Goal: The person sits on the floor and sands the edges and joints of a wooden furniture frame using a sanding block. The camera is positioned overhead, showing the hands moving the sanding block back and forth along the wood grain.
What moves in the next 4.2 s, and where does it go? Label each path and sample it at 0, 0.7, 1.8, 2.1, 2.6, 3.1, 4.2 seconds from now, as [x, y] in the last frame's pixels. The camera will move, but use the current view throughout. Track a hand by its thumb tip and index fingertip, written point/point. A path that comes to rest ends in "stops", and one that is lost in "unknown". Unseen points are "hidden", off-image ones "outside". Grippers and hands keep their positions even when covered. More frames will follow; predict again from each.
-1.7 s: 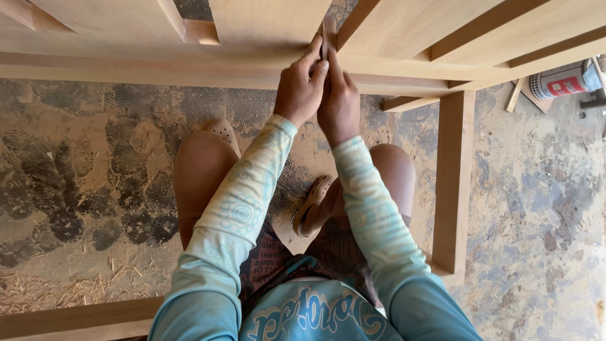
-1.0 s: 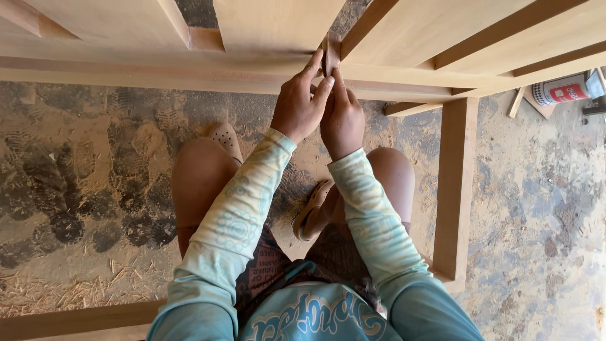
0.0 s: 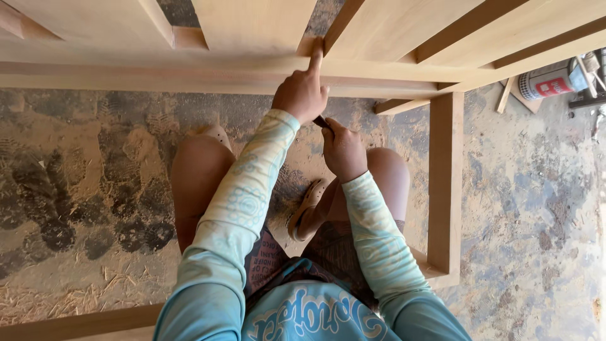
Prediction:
dark brown sanding block: [321, 122] [305, 73] [310, 119] [330, 147] [388, 82] [380, 56] [385, 59]
left hand: [321, 83]/[313, 44] [290, 88]/[286, 71] [276, 82]/[277, 50] [299, 90]/[291, 61] [321, 64]/[297, 28] [314, 62]/[289, 43] [307, 64]/[260, 40]
right hand: [325, 123]/[326, 113] [311, 91]/[320, 67] [314, 124]/[311, 119] [337, 150]/[332, 136] [390, 101]/[399, 79] [383, 73]/[388, 55] [376, 79]/[396, 51]

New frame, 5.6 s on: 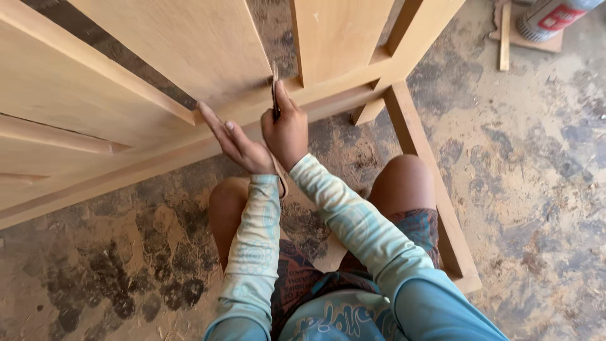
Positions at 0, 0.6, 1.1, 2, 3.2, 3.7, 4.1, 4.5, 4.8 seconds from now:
dark brown sanding block: [275, 91] [277, 74] [293, 73] [307, 82] [294, 69] [296, 84] [315, 121] [309, 92] [295, 76]
left hand: [225, 121]/[199, 106] [212, 123]/[187, 112] [209, 124]/[184, 114] [271, 99]/[271, 99] [287, 106]/[282, 99] [286, 101]/[280, 101] [310, 107]/[311, 112] [282, 94]/[294, 111] [271, 93]/[280, 103]
right hand: [267, 101]/[273, 58] [272, 87]/[282, 37] [287, 94]/[299, 53] [313, 98]/[312, 84] [300, 81]/[298, 66] [301, 89]/[302, 69] [323, 134]/[331, 102] [311, 118]/[309, 93] [303, 104]/[295, 71]

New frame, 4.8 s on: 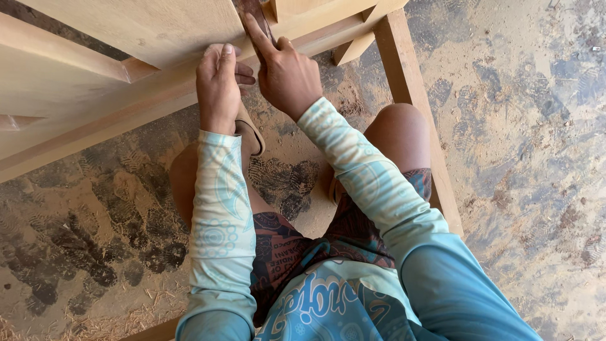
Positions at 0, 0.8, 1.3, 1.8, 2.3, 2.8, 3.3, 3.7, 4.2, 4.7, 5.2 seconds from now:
dark brown sanding block: [254, 21] [253, 19] [256, 32] [255, 27] [255, 23] [264, 41] [257, 30] [248, 38] [246, 20] [253, 41] [252, 27]
left hand: [224, 46]/[238, 58] [220, 47]/[230, 59] [214, 43]/[233, 58] [212, 42]/[231, 57] [213, 44]/[232, 58] [211, 41]/[234, 58] [212, 37]/[232, 54] [212, 39]/[232, 57] [217, 39]/[234, 64] [217, 49]/[232, 50] [217, 44]/[235, 51]
right hand: [269, 60]/[253, 14] [267, 47]/[242, 4] [266, 55]/[250, 12] [275, 56]/[252, 16] [273, 52]/[249, 10] [279, 69]/[254, 25] [268, 64]/[263, 24] [253, 62]/[249, 10] [256, 55]/[244, 20] [258, 61]/[243, 20] [259, 62]/[247, 24]

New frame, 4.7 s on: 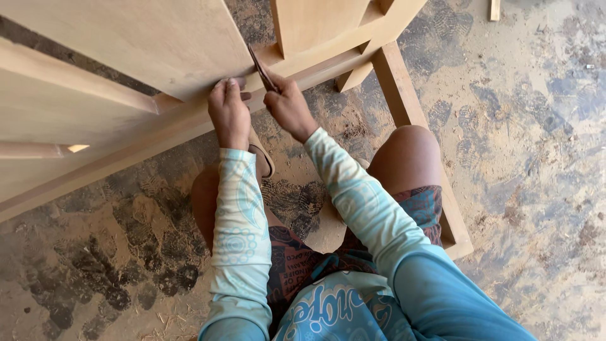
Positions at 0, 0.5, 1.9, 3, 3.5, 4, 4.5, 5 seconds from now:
dark brown sanding block: [261, 70] [261, 58] [264, 67] [260, 68] [265, 70] [296, 95] [300, 84] [262, 56]
left hand: [230, 78]/[243, 78] [230, 74]/[246, 79] [233, 75]/[249, 89] [233, 75]/[245, 92] [232, 75]/[247, 87] [251, 77]/[250, 65] [272, 94]/[268, 96] [260, 89]/[250, 80]
right hand: [266, 87]/[252, 53] [268, 88]/[256, 56] [269, 90]/[255, 57] [269, 88]/[257, 69] [268, 89]/[255, 57] [308, 119]/[295, 85] [303, 102]/[297, 80] [266, 74]/[263, 39]

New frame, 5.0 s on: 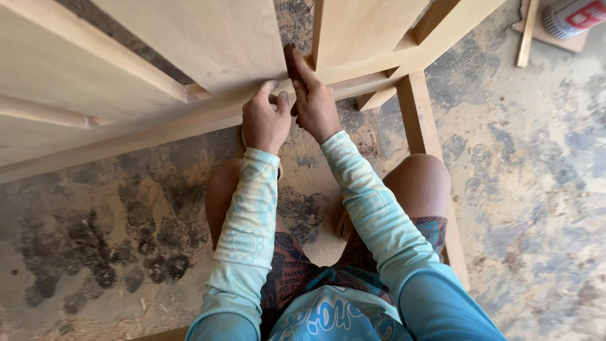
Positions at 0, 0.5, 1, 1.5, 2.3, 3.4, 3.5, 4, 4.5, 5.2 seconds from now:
dark brown sanding block: [293, 63] [296, 71] [302, 75] [298, 70] [303, 80] [305, 83] [303, 71] [304, 77] [302, 70] [298, 67]
right hand: [294, 80]/[296, 47] [299, 84]/[289, 58] [297, 98]/[295, 62] [292, 84]/[286, 60] [308, 102]/[293, 62] [302, 99]/[294, 65] [303, 93]/[293, 62] [306, 94]/[290, 62] [305, 94]/[290, 69] [302, 96]/[288, 69]

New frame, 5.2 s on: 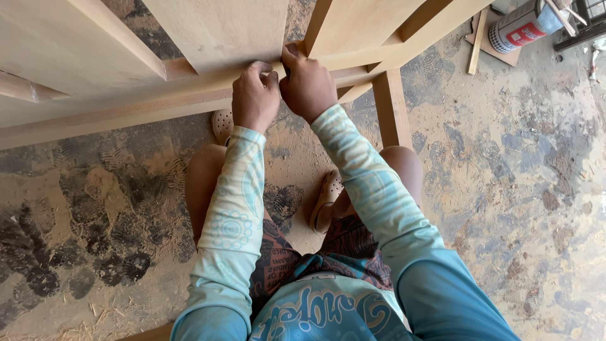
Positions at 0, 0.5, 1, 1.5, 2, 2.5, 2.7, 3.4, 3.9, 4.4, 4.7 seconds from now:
dark brown sanding block: [292, 52] [298, 65] [294, 58] [293, 60] [294, 61] [292, 51] [294, 64] [294, 60] [292, 60] [294, 56] [295, 63]

